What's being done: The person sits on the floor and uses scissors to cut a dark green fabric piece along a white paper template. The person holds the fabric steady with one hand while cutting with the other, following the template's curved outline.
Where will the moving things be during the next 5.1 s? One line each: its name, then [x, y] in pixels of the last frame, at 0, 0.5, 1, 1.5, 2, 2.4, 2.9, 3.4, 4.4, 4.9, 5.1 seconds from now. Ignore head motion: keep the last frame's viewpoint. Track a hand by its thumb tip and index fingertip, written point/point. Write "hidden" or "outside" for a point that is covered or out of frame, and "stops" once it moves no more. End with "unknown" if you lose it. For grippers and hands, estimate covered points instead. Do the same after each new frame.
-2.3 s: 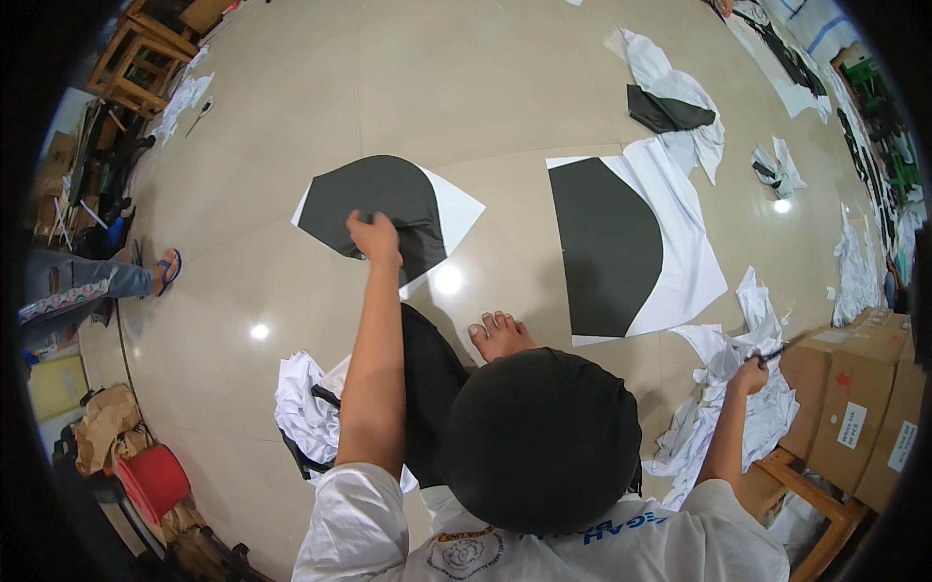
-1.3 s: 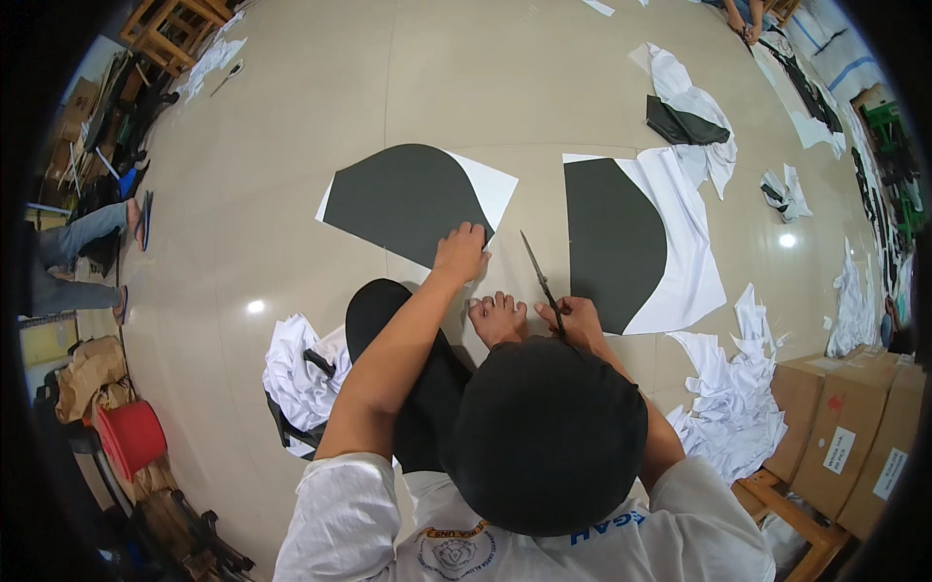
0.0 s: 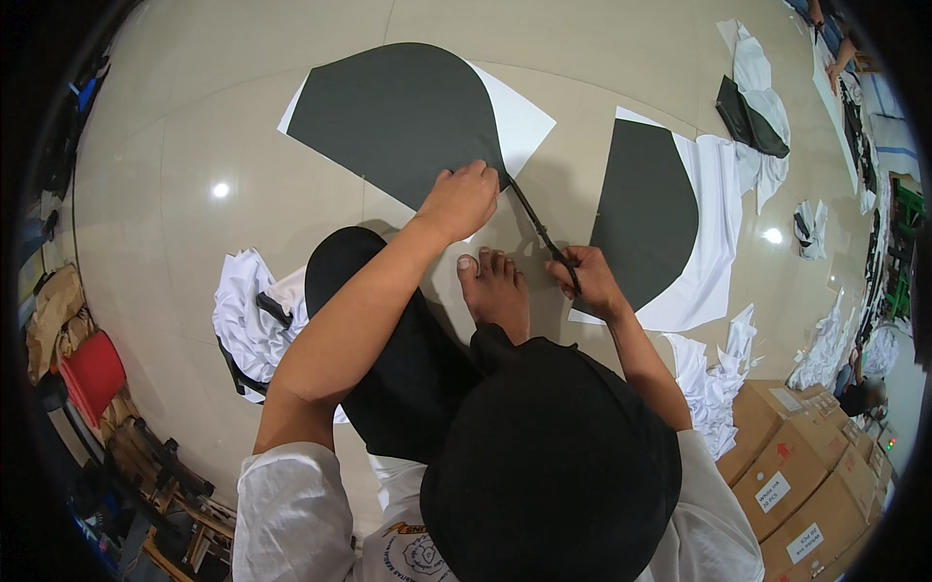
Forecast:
black scissors: [542, 231] [539, 232] [537, 235] [534, 237] [534, 237] [530, 230] [526, 227] [524, 226] [522, 220] [520, 214] [518, 210]
left hand: [490, 194]/[486, 189] [490, 196]/[487, 190] [490, 195]/[485, 190] [490, 195]/[487, 188] [497, 198]/[490, 190] [495, 197]/[491, 186] [468, 191]/[435, 111] [471, 201]/[439, 114] unknown
right hand: [547, 265]/[559, 276] [544, 267]/[555, 277] [540, 269]/[549, 280] [537, 271]/[545, 281] [534, 272]/[542, 284] [531, 266]/[540, 280] [523, 261]/[530, 272] [521, 262]/[528, 274] [517, 254]/[524, 266] [515, 248]/[523, 260] [513, 244]/[521, 257]

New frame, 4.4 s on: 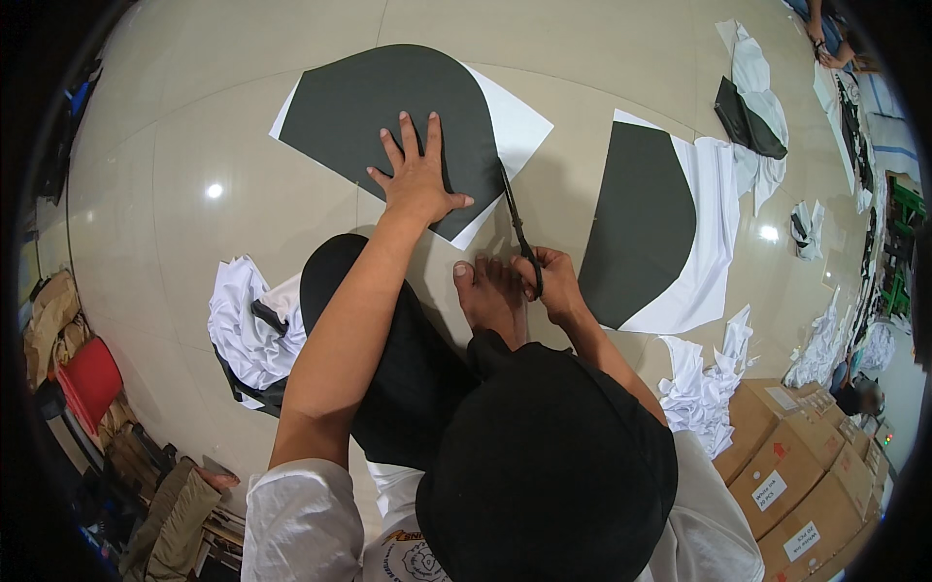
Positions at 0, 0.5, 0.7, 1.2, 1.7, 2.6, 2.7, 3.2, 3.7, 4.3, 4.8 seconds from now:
black scissors: [518, 224] [516, 218] [514, 214] [513, 218] [509, 204] [507, 200] [506, 197] [507, 200] [505, 190] stops
right hand: [513, 259]/[520, 270] [512, 253]/[519, 265] [509, 249]/[517, 262] [508, 255]/[514, 265] [504, 239]/[509, 253] [498, 233]/[506, 248] [497, 231]/[504, 246] [496, 234]/[504, 246] [495, 224]/[503, 237] stops

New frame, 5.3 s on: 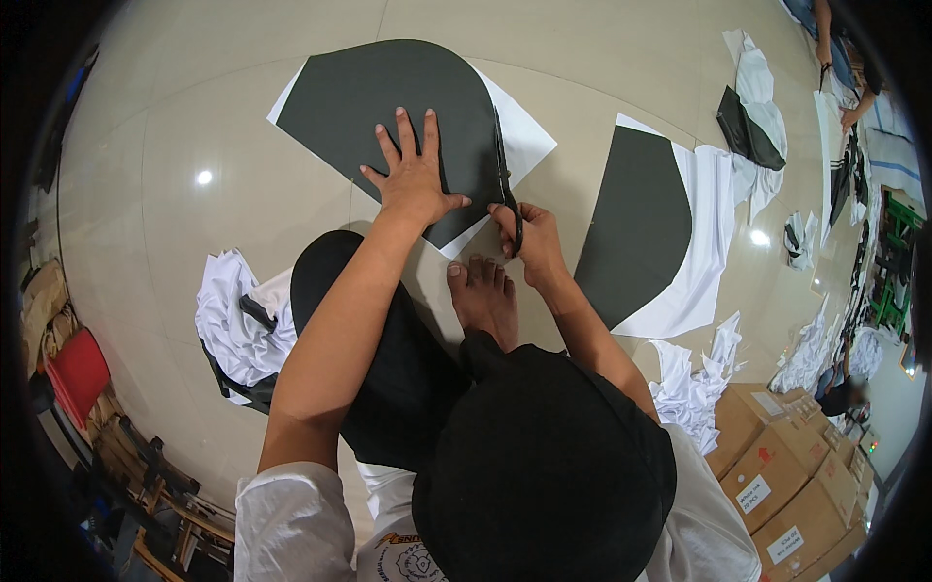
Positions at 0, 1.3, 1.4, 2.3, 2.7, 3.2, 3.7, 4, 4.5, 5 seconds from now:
black scissors: [504, 175] [508, 167] [509, 165] [512, 157] [510, 150] [512, 150] [511, 141] stops
right hand: [492, 207]/[502, 223] [498, 201]/[510, 214] [498, 198]/[510, 212] [503, 194]/[516, 205] [503, 185]/[516, 198] [506, 187]/[517, 197] [507, 176]/[521, 187] stops

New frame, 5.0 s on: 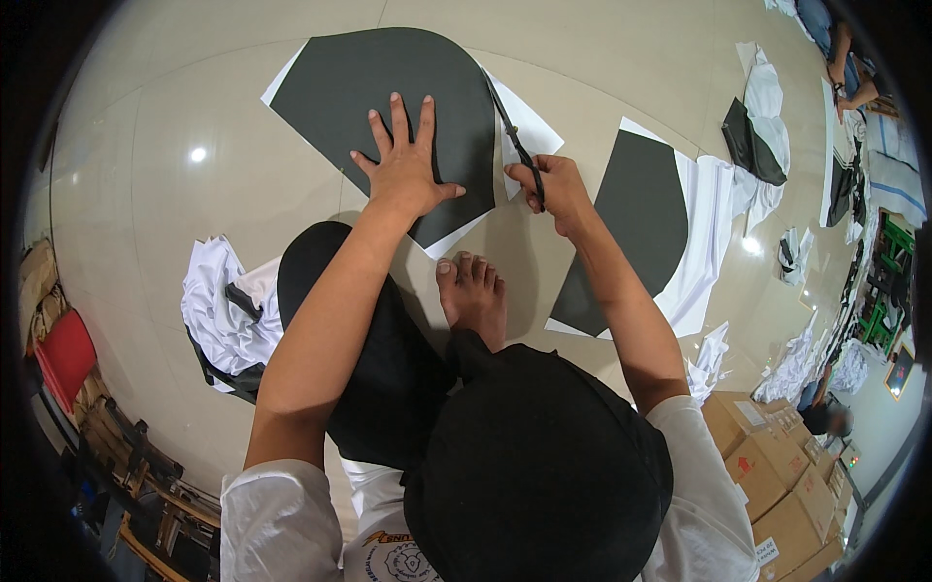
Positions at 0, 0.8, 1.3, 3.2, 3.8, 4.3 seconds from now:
black scissors: [513, 132] [512, 126] [514, 126] [506, 115] [555, 136] [544, 153]
white triangular offcut: [534, 135] [534, 135] [534, 135] [534, 135] [531, 163] [537, 221]
right hand: [508, 169]/[522, 180] [509, 162]/[523, 174] [510, 161]/[528, 174] [504, 151]/[522, 165] [542, 180]/[562, 186] [546, 199]/[559, 189]

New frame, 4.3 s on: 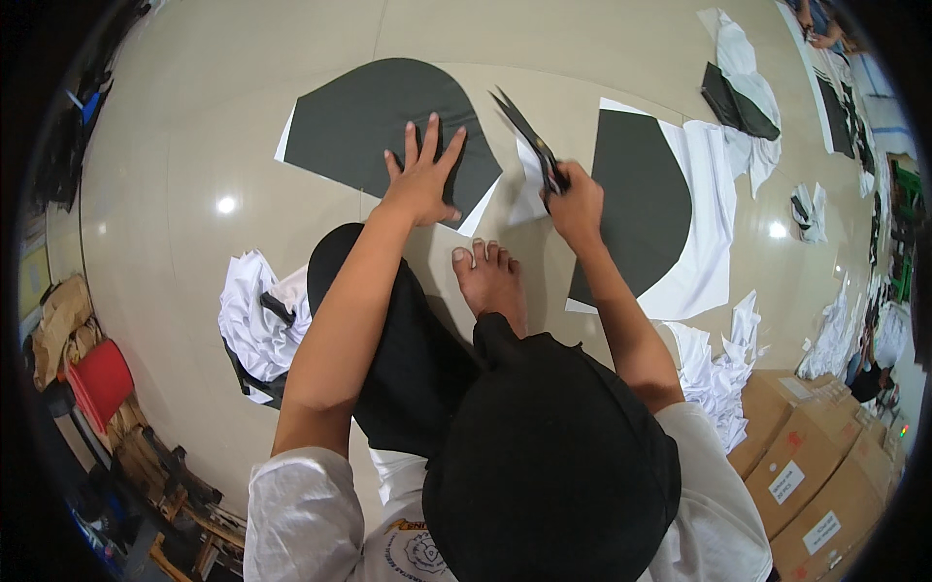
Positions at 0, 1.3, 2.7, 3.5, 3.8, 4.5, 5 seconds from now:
dark green fabric piece with white edges: [393, 134] [424, 128] [430, 137] [427, 140] hidden hidden hidden
black scissors: [537, 144] [607, 319] [551, 232] [550, 221] stops
left hand: [453, 217]/[460, 129] [488, 168]/[478, 107] [501, 167]/[469, 101] [500, 172]/[471, 100] unknown
right hand: [547, 186]/[557, 175] [590, 335]/[592, 345] [541, 256]/[546, 277] [538, 244]/[541, 262] stops

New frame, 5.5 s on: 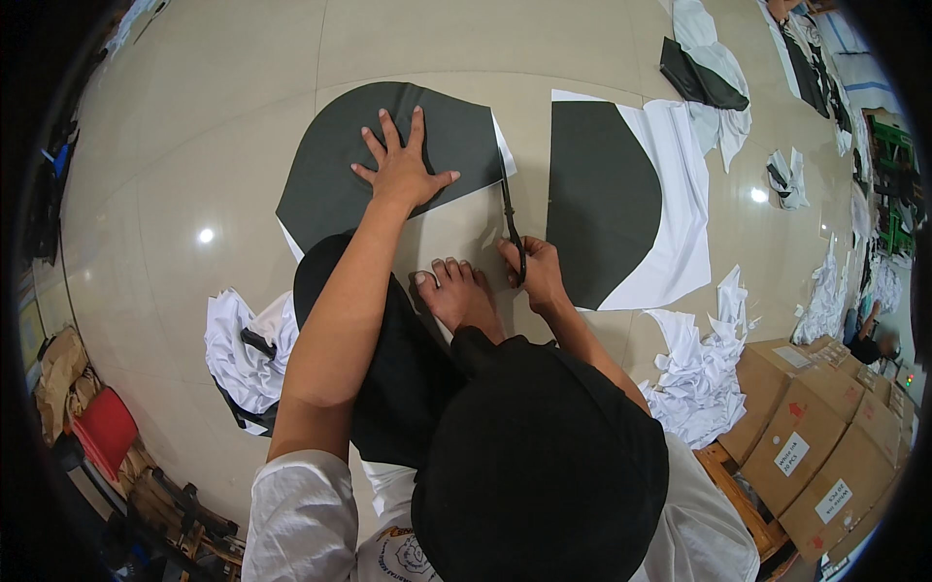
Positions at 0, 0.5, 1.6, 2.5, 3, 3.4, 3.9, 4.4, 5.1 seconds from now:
black scissors: [510, 214] [510, 217] [507, 201] [504, 187] [502, 181] [502, 180] [501, 172] stops
right hand: [499, 242]/[505, 255] [500, 248]/[509, 259] [496, 230]/[505, 244] [493, 218]/[502, 232] [492, 213]/[501, 227] [491, 211]/[500, 223] [489, 202]/[500, 216] [490, 195]/[499, 211] [494, 202]/[503, 217]

